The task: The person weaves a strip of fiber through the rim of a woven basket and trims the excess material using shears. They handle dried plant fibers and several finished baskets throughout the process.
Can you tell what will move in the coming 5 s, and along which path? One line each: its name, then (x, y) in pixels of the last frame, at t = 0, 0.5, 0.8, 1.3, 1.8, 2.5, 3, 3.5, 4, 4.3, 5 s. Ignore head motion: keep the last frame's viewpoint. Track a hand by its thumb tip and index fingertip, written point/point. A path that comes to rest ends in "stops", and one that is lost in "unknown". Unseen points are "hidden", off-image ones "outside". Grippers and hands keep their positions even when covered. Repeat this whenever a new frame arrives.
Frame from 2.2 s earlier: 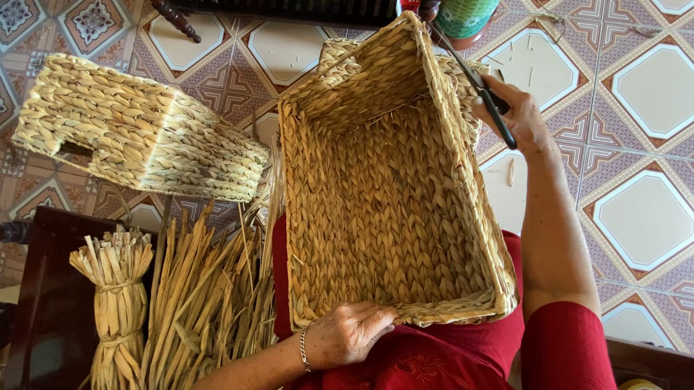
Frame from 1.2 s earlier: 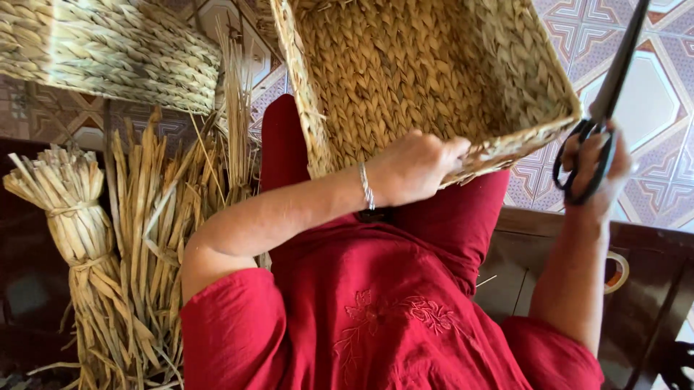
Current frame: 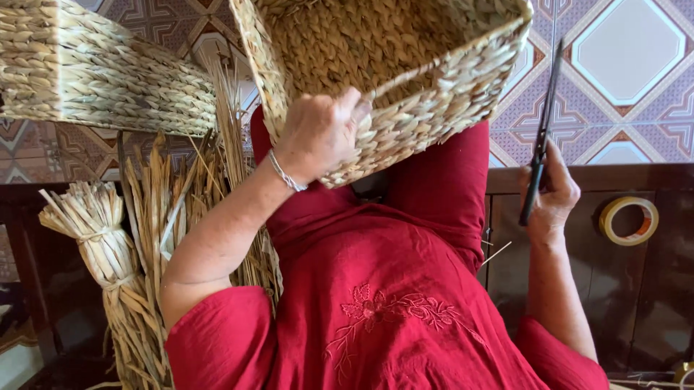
rectangular woven basket: (380, 70) (368, 68) (372, 45) (393, 29) (408, 39) (390, 52) (398, 72) (406, 73) (404, 63) (404, 59) (402, 49)
black-handled shears: (541, 146) (530, 196) (536, 210) (580, 151) (602, 67) (556, 58) (456, 190) (402, 176) (398, 179) (393, 175) (364, 120)
left hand: (371, 104)/(353, 116) (345, 67)/(342, 65) (315, 107)/(310, 88) (321, 85)/(303, 80) (324, 96)/(281, 55) (347, 110)/(291, 72) (356, 123)/(353, 124) (362, 117)/(355, 118) (365, 113)/(360, 117) (366, 120)/(359, 122) (266, 41)/(261, 40)
right hand: (527, 164)/(549, 139) (515, 212)/(535, 202) (523, 223)/(545, 213) (568, 163)/(570, 165) (593, 93)/(599, 79) (568, 71)/(550, 63) (455, 215)/(461, 173) (401, 207)/(415, 167) (399, 205)/(410, 167) (393, 205)/(408, 166) (362, 151)/(375, 110)

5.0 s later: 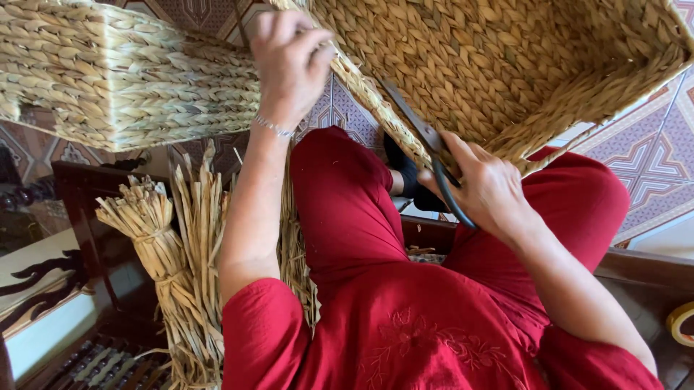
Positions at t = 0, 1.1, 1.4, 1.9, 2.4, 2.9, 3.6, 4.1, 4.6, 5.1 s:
rectangular woven basket: (488, 60) (492, 63) (491, 60) (488, 60) (487, 62) (492, 71) (486, 69) (482, 77) (473, 79) (469, 79)
black-handled shears: (432, 143) (396, 114) (392, 113) (388, 111) (432, 129) (418, 128) (402, 133) (448, 119) (420, 126) (412, 117)
left hand: (332, 40)/(326, 39) (348, 35)/(337, 40) outside/(314, 5) (323, 37)/(314, 22) (348, 75)/(351, 74) (337, 60)/(349, 66) (362, 41)/(354, 51) (354, 58)/(351, 64) (361, 69)/(358, 63) (358, 65)/(352, 62)
right hand: (424, 178)/(445, 132) (392, 145)/(409, 99) (391, 144)/(406, 99) (388, 138)/(403, 99) (430, 158)/(443, 118) (419, 161)/(429, 123) (406, 162)/(417, 124) (438, 143)/(453, 115) (416, 140)/(429, 133) (406, 125)/(415, 126)

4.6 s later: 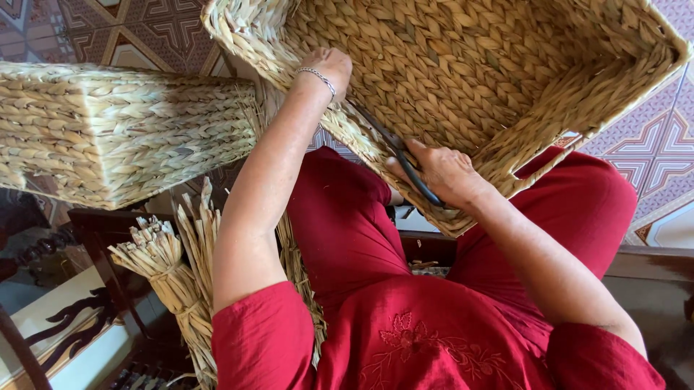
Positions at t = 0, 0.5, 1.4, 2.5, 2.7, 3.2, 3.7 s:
rectangular woven basket: (450, 81) (449, 79) (438, 67) (386, 71) (378, 73) (369, 99) (364, 87)
black-handled shears: (394, 146) (385, 138) (370, 135) (592, 70) (620, 53) (547, 96) (431, 110)
left hand: (333, 87)/(330, 81) (332, 81)/(326, 78) (339, 65)/(340, 56) (408, 204)/(390, 183) (400, 203)/(393, 175) (435, 61)/(412, 32) (413, 74)/(407, 59)
right hand: (389, 163)/(406, 150) (378, 149)/(391, 144) (364, 150)/(381, 145) (540, 101)/(596, 64) (573, 85)/(641, 45) (514, 128)/(559, 85) (434, 156)/(456, 88)

